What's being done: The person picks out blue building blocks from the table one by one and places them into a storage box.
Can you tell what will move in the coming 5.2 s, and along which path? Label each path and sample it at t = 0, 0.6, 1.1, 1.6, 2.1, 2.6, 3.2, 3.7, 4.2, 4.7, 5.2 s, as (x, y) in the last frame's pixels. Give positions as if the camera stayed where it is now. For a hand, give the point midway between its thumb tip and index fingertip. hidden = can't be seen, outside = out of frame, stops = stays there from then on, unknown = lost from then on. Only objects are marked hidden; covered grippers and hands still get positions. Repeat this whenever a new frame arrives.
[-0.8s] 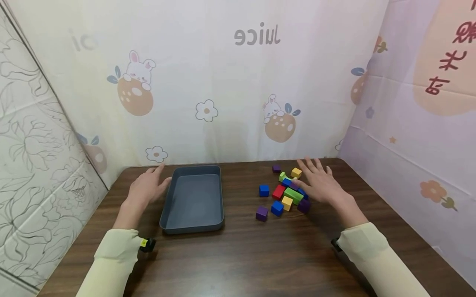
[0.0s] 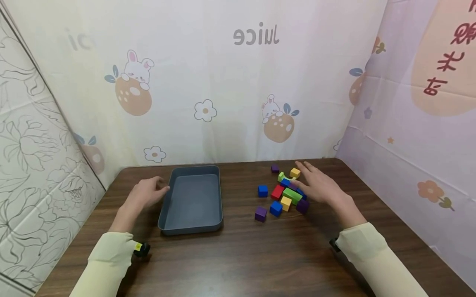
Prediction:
right hand: (302, 173) (301, 175) (301, 177) (301, 178) (295, 183) (288, 192) (281, 205) (282, 210) (279, 211) stops

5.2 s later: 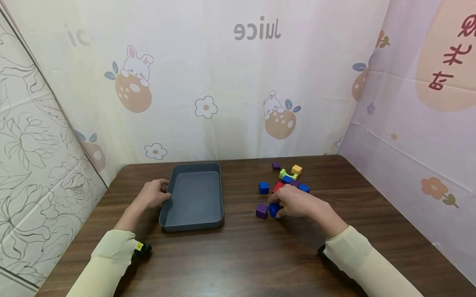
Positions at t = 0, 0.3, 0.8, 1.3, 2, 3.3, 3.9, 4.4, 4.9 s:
blue cube block: (274, 210) (277, 213) (278, 216) (278, 215) (277, 212) (252, 199) (235, 197) (222, 198) (210, 199)
right hand: (280, 212) (283, 216) (283, 219) (283, 220) (283, 215) (256, 202) (238, 202) (225, 203) (213, 204)

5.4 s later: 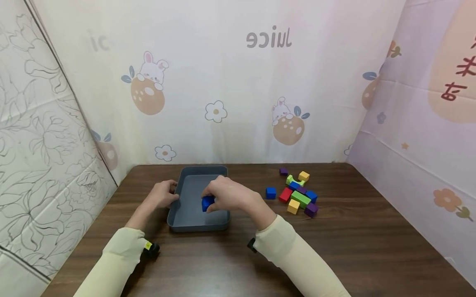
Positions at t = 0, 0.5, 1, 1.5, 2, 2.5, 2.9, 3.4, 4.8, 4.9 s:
blue cube block: (207, 203) (200, 205) (192, 209) (189, 213) (187, 215) stops
right hand: (210, 209) (202, 210) (196, 213) (193, 218) (191, 221) (194, 222) (194, 223) (196, 214) (247, 196) (250, 195)

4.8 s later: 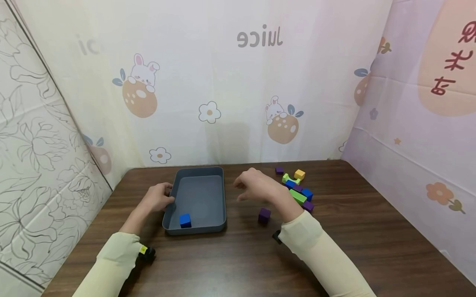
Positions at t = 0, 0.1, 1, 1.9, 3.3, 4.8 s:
right hand: (242, 196) (244, 196) (261, 192) (266, 190) (269, 198) (272, 198)

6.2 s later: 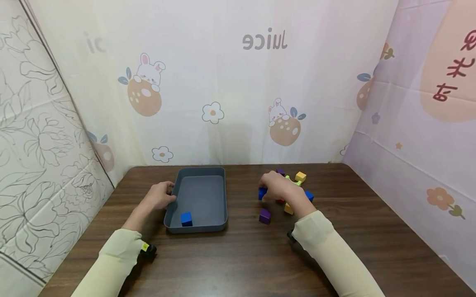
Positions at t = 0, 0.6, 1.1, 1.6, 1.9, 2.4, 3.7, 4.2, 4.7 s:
blue cube block: (263, 193) (256, 193) (253, 193) (249, 192) (245, 192) (233, 194) (209, 198) (207, 201) (204, 209)
right hand: (269, 197) (261, 196) (257, 197) (254, 197) (249, 197) (236, 200) (213, 203) (211, 207) (208, 213)

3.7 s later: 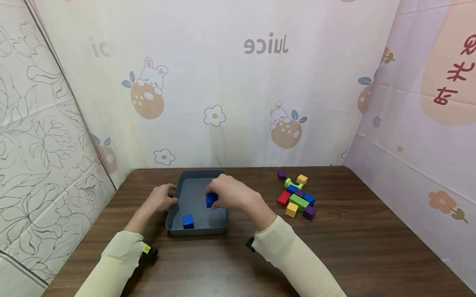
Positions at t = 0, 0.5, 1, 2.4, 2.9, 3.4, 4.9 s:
blue cube block: (211, 200) (209, 203) (205, 211) (203, 218) stops
right hand: (215, 205) (213, 209) (210, 215) (209, 224) (209, 224) (209, 220) (216, 212)

